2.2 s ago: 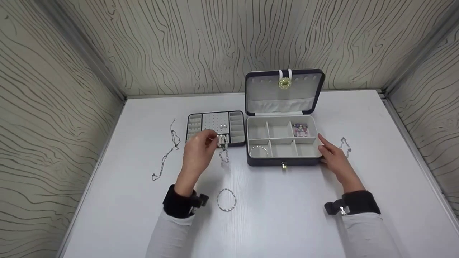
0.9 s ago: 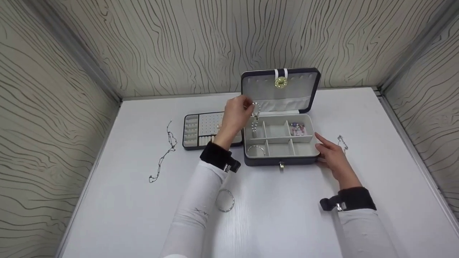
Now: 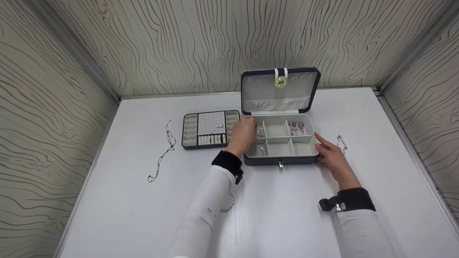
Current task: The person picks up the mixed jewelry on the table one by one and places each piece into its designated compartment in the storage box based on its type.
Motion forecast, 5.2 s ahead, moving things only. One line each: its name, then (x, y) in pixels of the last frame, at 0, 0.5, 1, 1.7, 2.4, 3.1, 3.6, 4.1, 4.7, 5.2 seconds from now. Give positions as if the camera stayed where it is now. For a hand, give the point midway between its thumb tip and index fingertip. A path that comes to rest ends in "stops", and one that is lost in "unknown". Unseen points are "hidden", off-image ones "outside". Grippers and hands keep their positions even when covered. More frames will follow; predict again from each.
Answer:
silver bangle: (227, 201) (227, 201) (227, 201) (227, 201) (227, 201) (228, 200) (229, 198) (230, 195) (239, 183) (264, 157)
left hand: (259, 134) (259, 136) (262, 137) (256, 147) (238, 196) (235, 200) (235, 199) (233, 199) (248, 188) (273, 167)

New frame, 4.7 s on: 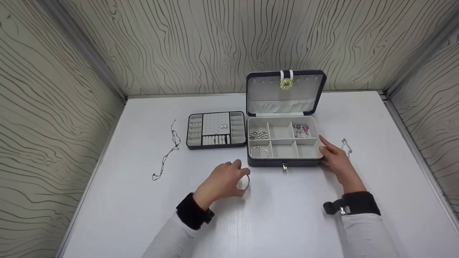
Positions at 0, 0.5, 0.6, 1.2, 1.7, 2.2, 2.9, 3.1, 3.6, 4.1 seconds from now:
silver bangle: (242, 183) (268, 159) (272, 155) (285, 143) (282, 146) (283, 147) hidden hidden hidden (279, 161)
left hand: (251, 189) (277, 168) (282, 163) (294, 148) (291, 151) (290, 154) (292, 157) (295, 158) (299, 161) (284, 152)

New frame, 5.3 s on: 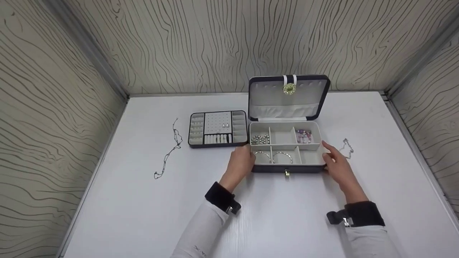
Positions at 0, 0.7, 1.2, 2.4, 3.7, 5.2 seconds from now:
short silver chain necklace: (347, 148) (347, 148) (345, 144) (345, 144) (348, 155) (327, 140)
left hand: (257, 160) (259, 162) (259, 162) (259, 163) (259, 162) (273, 127)
right hand: (328, 153) (347, 159) (346, 159) (352, 156) (352, 157) (340, 133)

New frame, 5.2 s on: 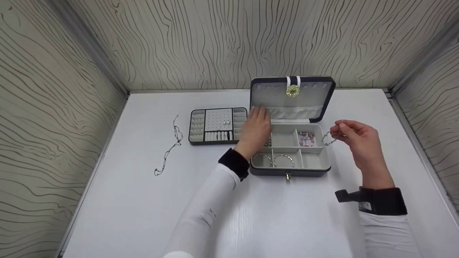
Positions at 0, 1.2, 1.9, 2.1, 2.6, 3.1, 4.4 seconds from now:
short silver chain necklace: (329, 138) (308, 139) (283, 115) (276, 110) (273, 104) (276, 102) hidden
right hand: (342, 131) (316, 133) (290, 108) (284, 103) (280, 104) stops

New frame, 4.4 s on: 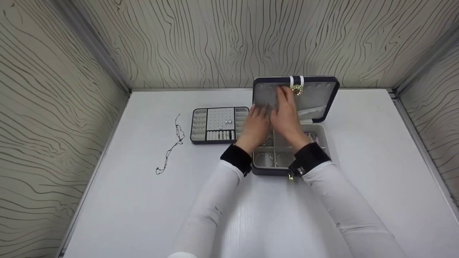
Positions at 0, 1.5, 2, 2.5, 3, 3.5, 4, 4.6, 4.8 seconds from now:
long thin chain necklace: (175, 145) (175, 145) (175, 145) (175, 145) (175, 144) (175, 145) (173, 146) (164, 146) (166, 151)
left hand: (277, 124) (270, 128) (229, 138) (181, 162) (172, 174) (164, 167) (164, 153) (157, 146) (156, 145)
right hand: (282, 104) (303, 120) (333, 135) (338, 146) (333, 151) stops

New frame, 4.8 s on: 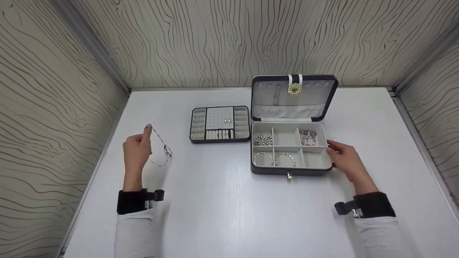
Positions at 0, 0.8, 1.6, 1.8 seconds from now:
long thin chain necklace: (165, 150) (176, 137) (207, 130) (220, 128)
left hand: (155, 144) (171, 121) (215, 101) (225, 98)
right hand: (332, 150) (332, 150) (330, 145) (327, 136)

